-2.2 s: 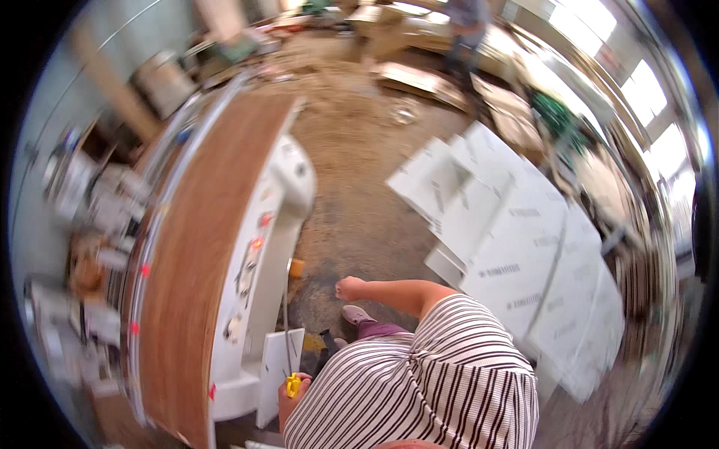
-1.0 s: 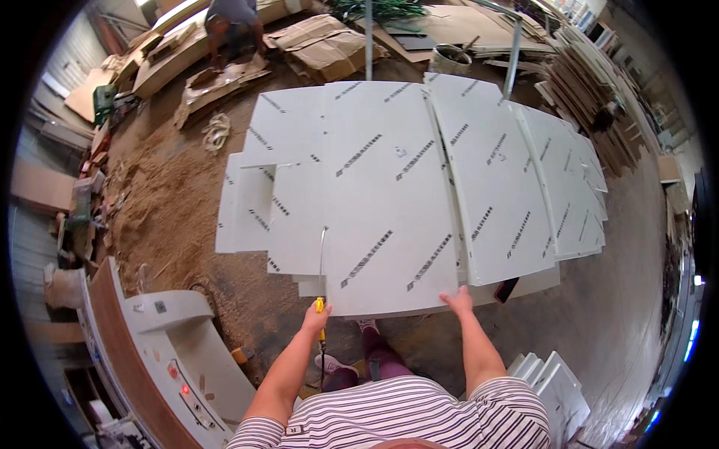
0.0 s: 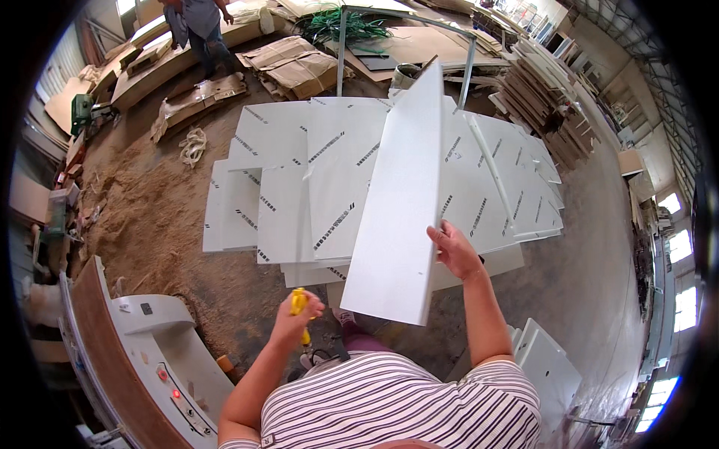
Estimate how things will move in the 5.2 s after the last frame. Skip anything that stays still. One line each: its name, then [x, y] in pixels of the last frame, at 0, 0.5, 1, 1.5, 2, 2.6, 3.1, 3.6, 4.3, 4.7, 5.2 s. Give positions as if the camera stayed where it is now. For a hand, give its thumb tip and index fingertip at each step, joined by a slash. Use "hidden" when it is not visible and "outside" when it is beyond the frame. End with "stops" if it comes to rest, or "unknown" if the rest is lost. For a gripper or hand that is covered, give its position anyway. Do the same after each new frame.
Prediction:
yellow air blow gun with long nozzle: [298, 302] [282, 307] [318, 281] [336, 269] [297, 317] outside outside outside [184, 419] [215, 445] outside
white rectangular panel with printed back: [399, 196] [389, 229] [427, 223] [406, 198] [345, 142] [120, 420] outside [136, 435] [107, 404] [121, 387] [123, 380]
left hand: [315, 301]/[313, 302] [295, 307]/[290, 306] [324, 276]/[328, 287] [351, 270]/[349, 274] [317, 315]/[311, 312] outside outside outside [178, 420]/[178, 413] [207, 440]/[212, 437] outside
right hand: [434, 228]/[426, 225] [420, 282]/[411, 284] [462, 295]/[444, 299] [454, 267]/[443, 271] [442, 204]/[425, 200] [156, 208]/[164, 215] [133, 408]/[138, 390] [137, 396]/[128, 390] [149, 356]/[145, 376] [137, 348]/[129, 364] [136, 344]/[124, 354]

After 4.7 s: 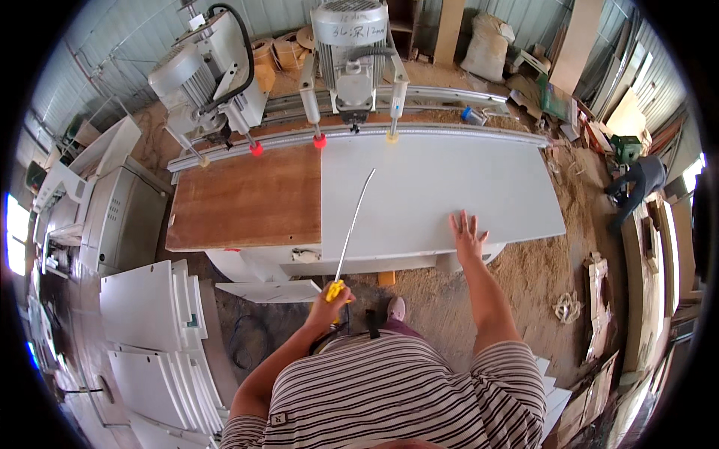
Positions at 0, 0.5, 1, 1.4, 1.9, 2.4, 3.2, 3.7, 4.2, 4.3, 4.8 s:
yellow air blow gun with long nozzle: [335, 291] [264, 348] [282, 331] [303, 324] [293, 334] [319, 326] [318, 320] [288, 350] [270, 359] [270, 358] [267, 351]
white rectangular panel with printed back: [440, 193] [444, 194] [445, 194] [446, 192] [443, 192] [440, 192] [385, 202] [308, 200] [281, 198] stops
left hand: [346, 291]/[345, 292] [275, 345]/[273, 346] [294, 332]/[289, 334] [316, 323]/[310, 326] [306, 330]/[306, 338] [332, 324]/[334, 331] [330, 316]/[331, 323] [297, 349]/[298, 351] [277, 358]/[280, 356] [276, 355]/[278, 354] [281, 351]/[282, 352]
right hand: [464, 239]/[453, 216] [467, 238]/[464, 212] [466, 238]/[465, 211] [465, 243]/[464, 213] [508, 241]/[522, 237] [521, 232]/[513, 236] [459, 246]/[452, 246] [340, 252]/[334, 255] [303, 249]/[298, 253] [303, 248]/[298, 254] [300, 251]/[295, 260]

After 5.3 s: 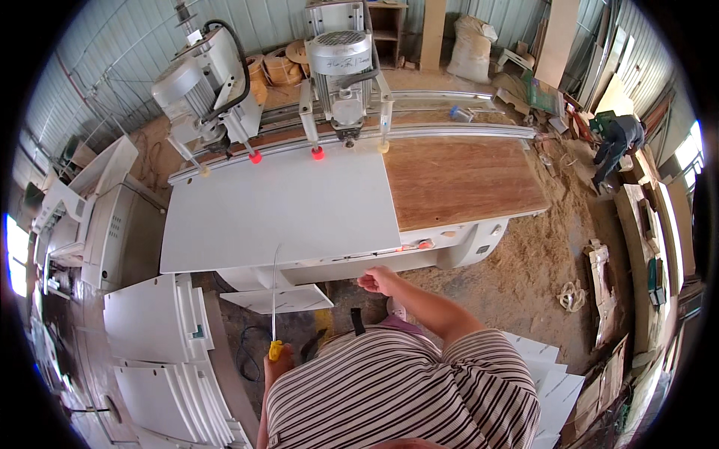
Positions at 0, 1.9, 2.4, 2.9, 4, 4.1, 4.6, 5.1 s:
yellow air blow gun with long nozzle: [275, 350] [267, 317] [256, 347] [205, 356] [208, 367] [213, 370] [216, 373] [283, 355]
white rectangular panel with printed back: [279, 205] [312, 250] [290, 265] [226, 279] [152, 322] [157, 319] outside outside
left hand: [283, 345]/[287, 350] [269, 304]/[271, 306] [259, 335]/[259, 337] [204, 345]/[208, 347] [205, 362]/[208, 365] [210, 364]/[212, 366] [217, 366]/[221, 370] [298, 354]/[295, 355]
right hand: [364, 271]/[361, 275] [454, 249]/[453, 248] [436, 209]/[435, 212] [281, 216]/[296, 214] [186, 304]/[192, 303] [185, 304]/[192, 304] [225, 324]/[229, 323] [389, 329]/[392, 328]

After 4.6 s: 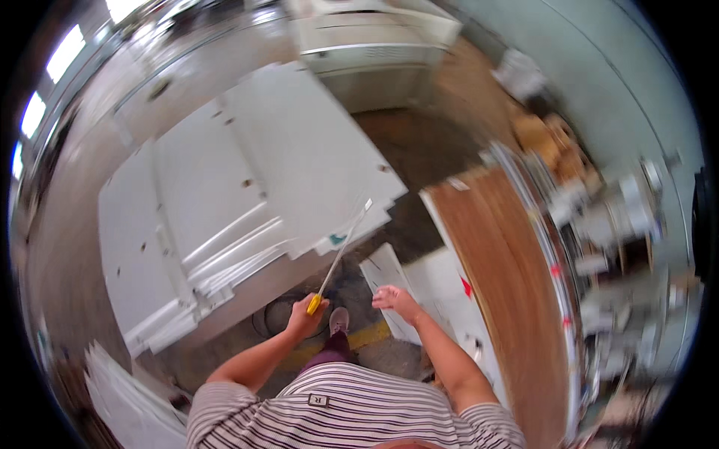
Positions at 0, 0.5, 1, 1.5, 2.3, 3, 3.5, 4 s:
yellow air blow gun with long nozzle: [315, 303] [397, 391] [417, 443] outside outside outside outside outside
left hand: [327, 305]/[320, 306] [404, 402]/[398, 396] [406, 447]/[410, 439] outside outside outside outside outside
right hand: [382, 293]/[378, 290] [415, 418]/[416, 418] [348, 437]/[345, 433] outside [216, 441]/[213, 435] [215, 436]/[205, 426] outside outside

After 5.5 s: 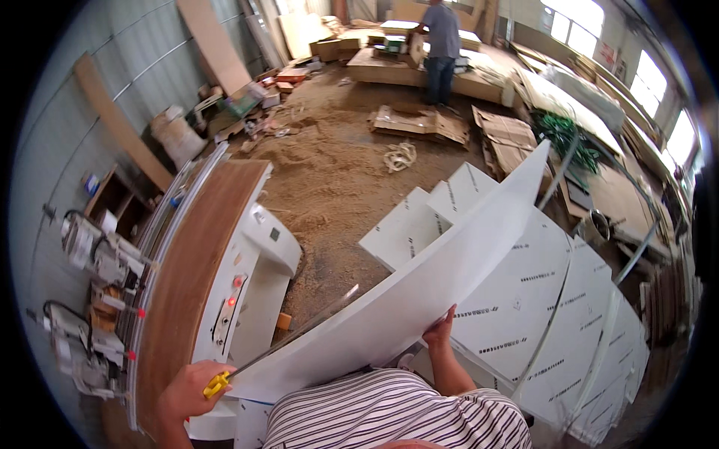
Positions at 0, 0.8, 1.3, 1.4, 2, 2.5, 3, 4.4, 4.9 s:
yellow air blow gun with long nozzle: [217, 384] [137, 399] [191, 396] [200, 395] [249, 386] [242, 332] [247, 365] [234, 405] [239, 395]
white rectangular panel with printed back: [410, 297] [106, 265] [205, 275] [202, 283] [198, 280] [195, 251] [204, 249] [195, 250] [196, 248]
left hand: [231, 391]/[229, 374] [137, 388]/[136, 383] [219, 382]/[227, 383] [228, 390]/[236, 388] [235, 378]/[242, 376] [234, 323]/[239, 321] [239, 358]/[244, 354] [234, 396]/[238, 400] [239, 385]/[245, 389]
right hand: [456, 306]/[435, 297] [196, 201]/[204, 191] [173, 289]/[182, 278] [178, 293]/[186, 283] [257, 289]/[231, 290] [258, 233]/[234, 238] [255, 224]/[232, 220] [229, 278]/[212, 270] [244, 250]/[239, 240]

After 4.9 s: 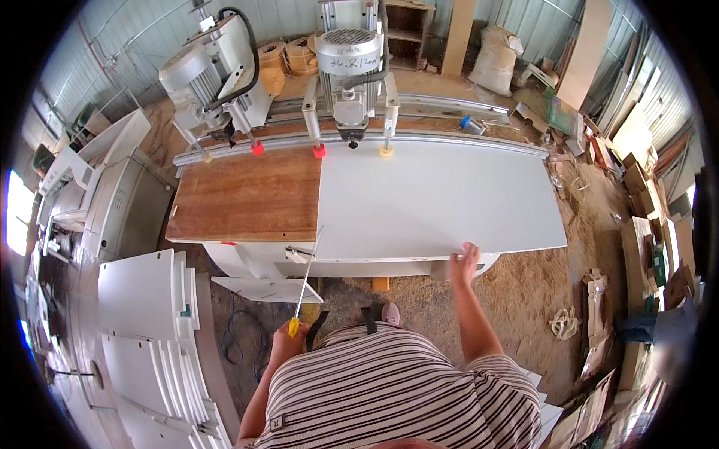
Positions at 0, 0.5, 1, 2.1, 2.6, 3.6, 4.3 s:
yellow air blow gun with long nozzle: [293, 327] [293, 329] [247, 329] [268, 355] [256, 353] [265, 343] [271, 337]
white rectangular panel with printed back: [442, 199] [439, 201] [435, 204] [301, 201] [286, 198] stops
left hand: [305, 326]/[302, 328] [302, 327]/[302, 330] [256, 319]/[260, 323] [277, 357]/[277, 354] [262, 351]/[264, 350] [272, 343]/[273, 345] [282, 338]/[282, 342]
right hand: [457, 254]/[466, 245] [505, 246]/[499, 250] [512, 243]/[504, 247] [312, 253]/[309, 255] [293, 248]/[290, 251] [391, 287]/[389, 290] [421, 253]/[413, 262]

